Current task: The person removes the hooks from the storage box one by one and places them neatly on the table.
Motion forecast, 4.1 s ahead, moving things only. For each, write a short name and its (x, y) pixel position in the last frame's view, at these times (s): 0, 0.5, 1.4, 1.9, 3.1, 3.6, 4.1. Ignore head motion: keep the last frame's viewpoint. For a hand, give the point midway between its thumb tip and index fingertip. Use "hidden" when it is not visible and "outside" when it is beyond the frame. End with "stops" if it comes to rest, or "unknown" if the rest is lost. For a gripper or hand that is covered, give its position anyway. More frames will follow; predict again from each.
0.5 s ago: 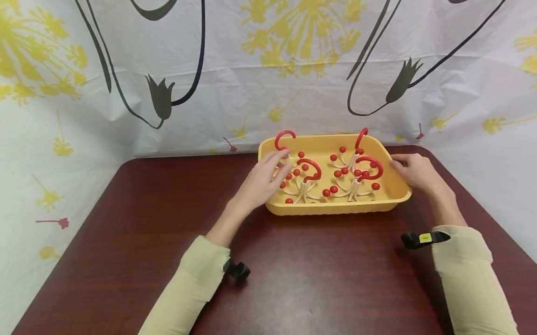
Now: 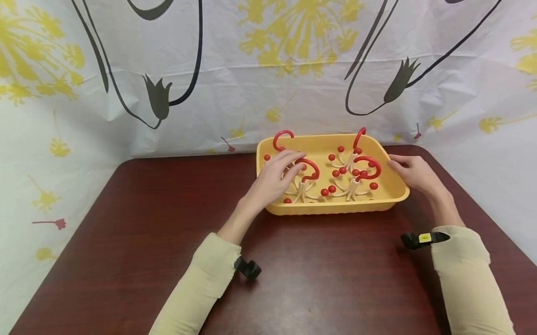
red and cream multi-prong hook: (302, 187) (302, 186) (302, 174) (293, 169) (246, 153) (234, 154) (232, 157)
left hand: (310, 160) (309, 164) (303, 146) (291, 137) (238, 124) (227, 128) (225, 132)

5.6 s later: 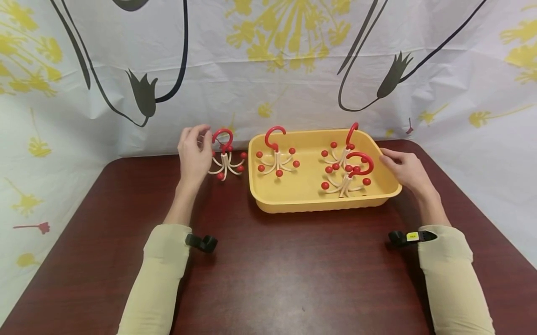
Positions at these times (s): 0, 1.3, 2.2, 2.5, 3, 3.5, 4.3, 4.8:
red and cream multi-prong hook: (277, 155) (277, 155) (277, 156) (278, 156) (277, 148) (275, 144) (261, 140) (244, 138)
left hand: (215, 129) (268, 133) (277, 136) (277, 137) (278, 131) (274, 126) (255, 122) (237, 121)

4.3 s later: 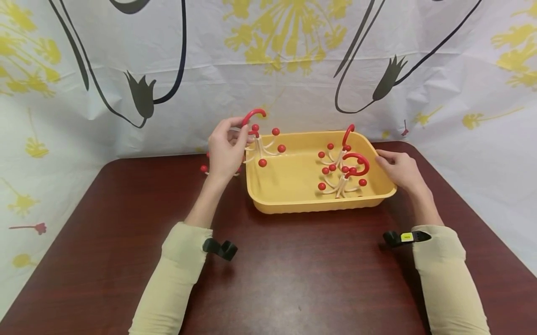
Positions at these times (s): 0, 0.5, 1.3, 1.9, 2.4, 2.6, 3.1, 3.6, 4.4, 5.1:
red and cream multi-prong hook: (258, 141) (242, 139) (213, 141) (188, 144) (176, 149) (176, 152) (176, 160) (178, 166) stops
left hand: (253, 123) (235, 122) (200, 122) (174, 121) (161, 126) (161, 129) (164, 139) (167, 147) (159, 142) (175, 131)

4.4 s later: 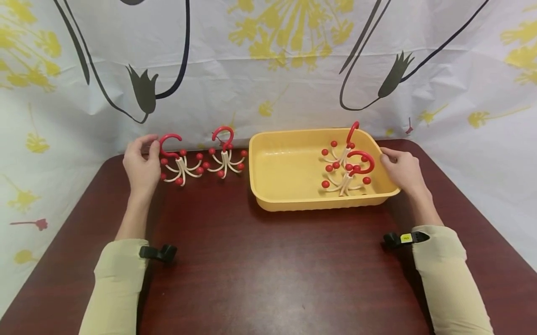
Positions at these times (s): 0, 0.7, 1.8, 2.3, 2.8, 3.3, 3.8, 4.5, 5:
left hand: (161, 138) (178, 127) (256, 133) (289, 142) (319, 148) (342, 155) (356, 154) (360, 157) (361, 157)

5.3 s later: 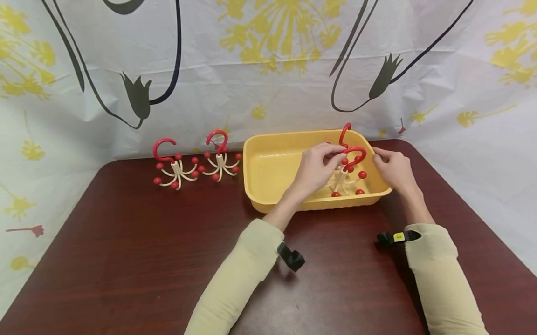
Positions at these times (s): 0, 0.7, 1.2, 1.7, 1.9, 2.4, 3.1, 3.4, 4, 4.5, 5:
red and cream multi-prong hook: (342, 174) (332, 169) (311, 169) (292, 169) (282, 168) (259, 168) (229, 174) (206, 181) (184, 187) (176, 192) (171, 197)
left hand: (352, 154) (340, 143) (319, 143) (298, 143) (286, 141) (260, 144) (223, 152) (209, 154) (179, 161) (169, 168) (159, 175)

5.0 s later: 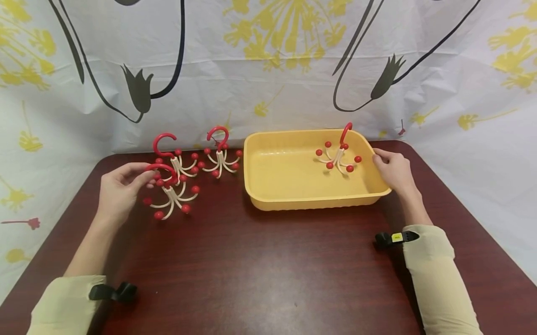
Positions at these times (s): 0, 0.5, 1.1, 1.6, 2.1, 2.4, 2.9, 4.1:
left hand: (159, 170) (156, 169) (150, 157) (153, 145) (163, 138) (180, 140) (197, 138) (273, 141)

